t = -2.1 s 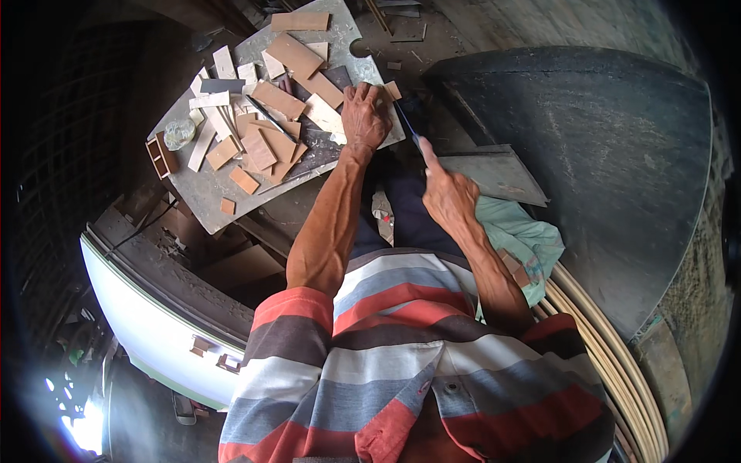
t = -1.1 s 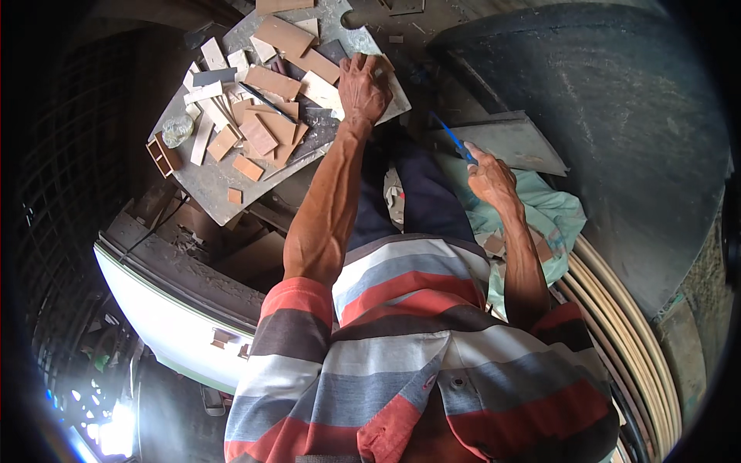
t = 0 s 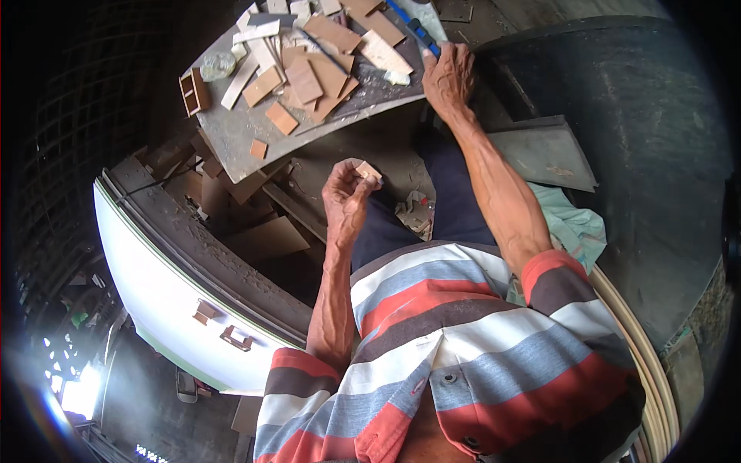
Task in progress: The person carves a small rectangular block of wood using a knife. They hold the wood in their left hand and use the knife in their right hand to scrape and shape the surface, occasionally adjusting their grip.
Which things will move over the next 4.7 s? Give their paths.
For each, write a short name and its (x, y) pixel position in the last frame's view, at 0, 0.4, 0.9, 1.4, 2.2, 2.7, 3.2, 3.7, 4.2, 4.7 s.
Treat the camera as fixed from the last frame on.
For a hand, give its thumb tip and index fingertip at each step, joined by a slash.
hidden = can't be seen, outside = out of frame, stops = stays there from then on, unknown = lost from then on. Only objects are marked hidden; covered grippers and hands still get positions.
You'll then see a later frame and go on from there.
small rectangular wood block: (368, 172) (333, 211) (336, 195) (340, 178) (348, 152) (366, 182) (348, 150) (333, 109) (341, 74) (336, 74)
small wood offcut: hidden hidden hidden hidden hidden (428, 169) (402, 142) (361, 112) (368, 77) (370, 59)
left hand: (372, 177)/(367, 165) (336, 214)/(334, 203) (338, 199)/(336, 194) (339, 160)/(340, 156) (349, 155)/(349, 143) (366, 187)/(367, 163) (362, 152)/(358, 132) (352, 109)/(348, 106) (357, 72)/(352, 73) (324, 69)/(327, 65)
right hand: (427, 55)/(442, 47) (460, 71)/(479, 61) (429, 157)/(427, 156) (414, 136)/(421, 137) (403, 139)/(400, 138) (425, 169)/(423, 162) (407, 136)/(403, 133) (361, 106)/(361, 106) (372, 76)/(368, 69) (368, 61)/(372, 62)

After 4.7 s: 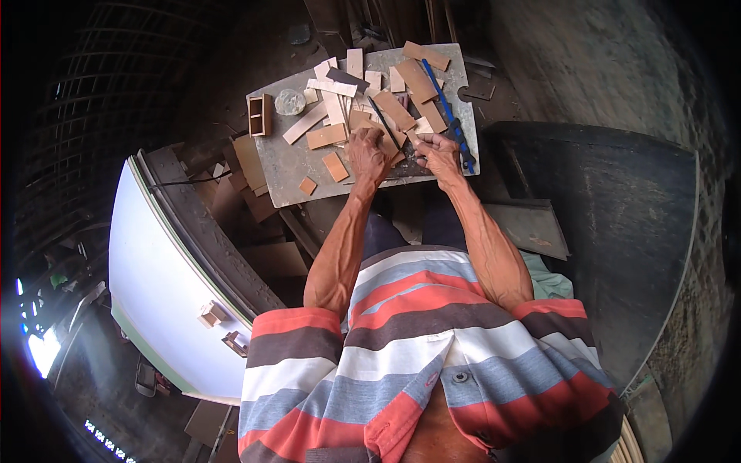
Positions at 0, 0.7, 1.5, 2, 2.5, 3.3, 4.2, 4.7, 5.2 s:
small rectangular wood block: (386, 144) (390, 141) (413, 130) (418, 130) (421, 129) (423, 130) (422, 166) (406, 141) (407, 138)
small wood offcut: (415, 139) (423, 126) (425, 130) (426, 133) (427, 133) (429, 136) (427, 166) (410, 142) (412, 139)
left hand: (378, 138)/(380, 133) (392, 141)/(391, 133) (412, 131)/(415, 127) (414, 133)/(418, 130) (417, 126)/(415, 122) (416, 127)/(416, 123) (418, 159)/(420, 161) (406, 145)/(408, 147) (408, 142)/(411, 143)
right hand: (414, 142)/(415, 141) (426, 131)/(429, 131) (425, 143)/(428, 135) (427, 140)/(431, 133) (428, 142)/(432, 132) (427, 142)/(433, 133) (427, 156)/(430, 161) (411, 159)/(411, 132) (413, 153)/(409, 130)

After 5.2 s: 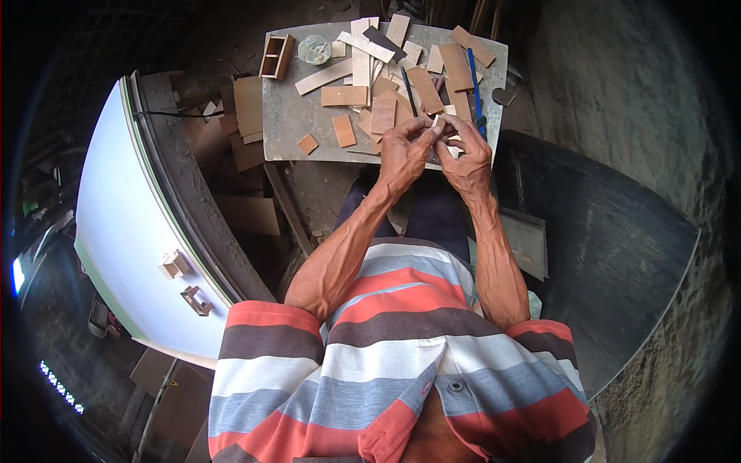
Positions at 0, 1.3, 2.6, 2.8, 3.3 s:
small rectangular wood block: (437, 123) (418, 129) (378, 148) (399, 163) (419, 211)
black pen: (409, 91) (409, 91) (543, 281) (553, 339) (511, 400)
left hand: (437, 127)/(437, 129) (416, 127)/(416, 131) (369, 154)/(373, 148) (394, 170)/(393, 163) (406, 221)/(400, 208)
right hand: (438, 140)/(443, 115) (439, 132)/(441, 114) (518, 211)/(523, 182) (509, 248)/(530, 234) (478, 293)/(500, 304)

